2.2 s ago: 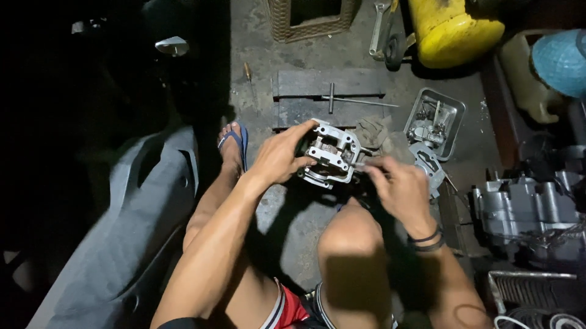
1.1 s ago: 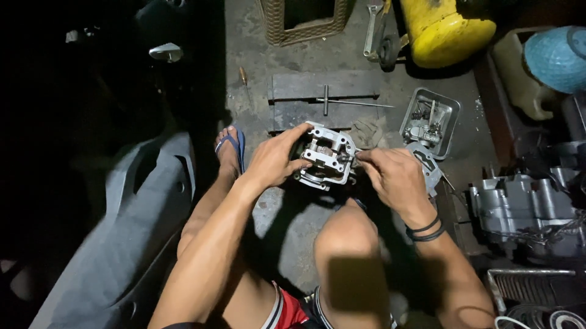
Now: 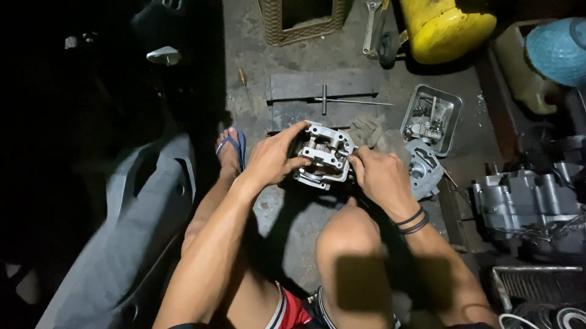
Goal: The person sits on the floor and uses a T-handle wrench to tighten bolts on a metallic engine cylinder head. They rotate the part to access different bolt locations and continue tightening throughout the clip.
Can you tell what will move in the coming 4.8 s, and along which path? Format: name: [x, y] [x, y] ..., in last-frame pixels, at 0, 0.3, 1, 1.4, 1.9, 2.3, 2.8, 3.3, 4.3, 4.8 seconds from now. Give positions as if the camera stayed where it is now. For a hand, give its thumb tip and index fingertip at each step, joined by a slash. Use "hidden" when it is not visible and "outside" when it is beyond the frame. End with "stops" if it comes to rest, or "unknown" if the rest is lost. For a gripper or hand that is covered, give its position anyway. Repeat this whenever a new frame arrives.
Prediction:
metal engine cylinder head: [324, 156] [325, 156] [323, 157] [324, 156] [324, 157] [323, 152] [326, 143] [324, 145] [327, 147] [325, 151]
small metal spanner: [353, 152] [354, 153] [347, 157] [346, 154] [348, 148] [350, 143] [352, 132] [351, 134] [350, 138] [351, 140]
left hand: [305, 164]/[304, 125] [304, 164]/[303, 124] [304, 164]/[303, 124] [306, 163]/[306, 123] [305, 162]/[304, 124] [303, 158]/[302, 118] [308, 150]/[304, 108] [306, 150]/[305, 110] [307, 152]/[307, 113] [304, 157]/[304, 117]
right hand: [355, 157]/[361, 160] [355, 159]/[362, 164] [356, 164]/[364, 164] [348, 160]/[355, 164] [349, 156]/[355, 160] [351, 151]/[358, 153] [358, 138]/[366, 132] [345, 137]/[356, 139] [350, 144]/[359, 143] [351, 144]/[365, 149]

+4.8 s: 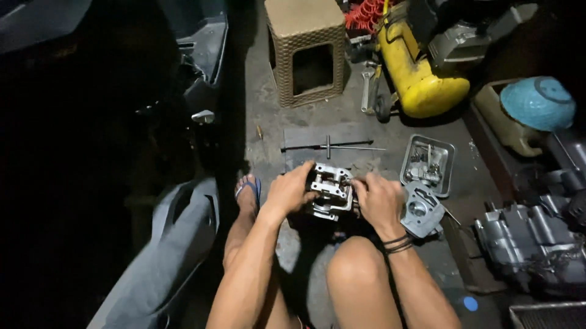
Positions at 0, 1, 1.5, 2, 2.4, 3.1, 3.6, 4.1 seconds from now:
right hand: [352, 183]/[364, 187] [348, 185]/[359, 189] [352, 184]/[356, 181] [347, 184]/[352, 181] [349, 180]/[353, 178] [363, 184]/[366, 188] [352, 187]/[359, 190] [352, 184]/[361, 190]

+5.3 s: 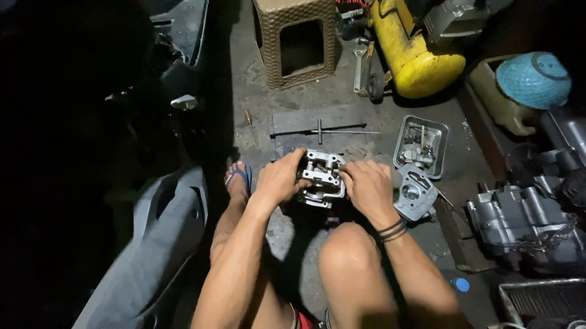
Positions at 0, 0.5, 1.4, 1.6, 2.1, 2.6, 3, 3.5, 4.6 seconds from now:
small metal spanner: hidden [346, 170] [357, 149] [351, 158] [351, 161] [342, 162] [341, 156] stops
left hand: [306, 184]/[303, 152] [304, 183]/[301, 151] [307, 180]/[304, 146] [301, 177]/[308, 142] [300, 176]/[295, 141] [315, 192]/[306, 149] [317, 190]/[306, 147] stops
right hand: [339, 173]/[343, 170] [350, 171]/[355, 170] [368, 150]/[369, 150] [364, 158]/[363, 162] [358, 165]/[359, 161] [347, 167]/[346, 162] [346, 161]/[345, 159] [349, 161]/[349, 159] [348, 160]/[346, 155]

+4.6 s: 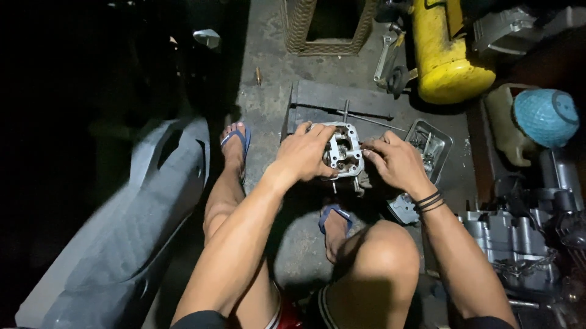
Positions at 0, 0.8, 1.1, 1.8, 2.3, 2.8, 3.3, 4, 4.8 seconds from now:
small metal spanner: [364, 148] [366, 147] [367, 146] [366, 143] [365, 145] [365, 145] [364, 145] [382, 139] [406, 132]
right hand: [369, 154]/[366, 147] [369, 153]/[371, 148] [368, 151]/[369, 145] [366, 150]/[368, 147] [370, 156]/[370, 148] [366, 152]/[374, 153] [362, 157]/[373, 156] [361, 152]/[369, 151] [415, 146]/[419, 134]

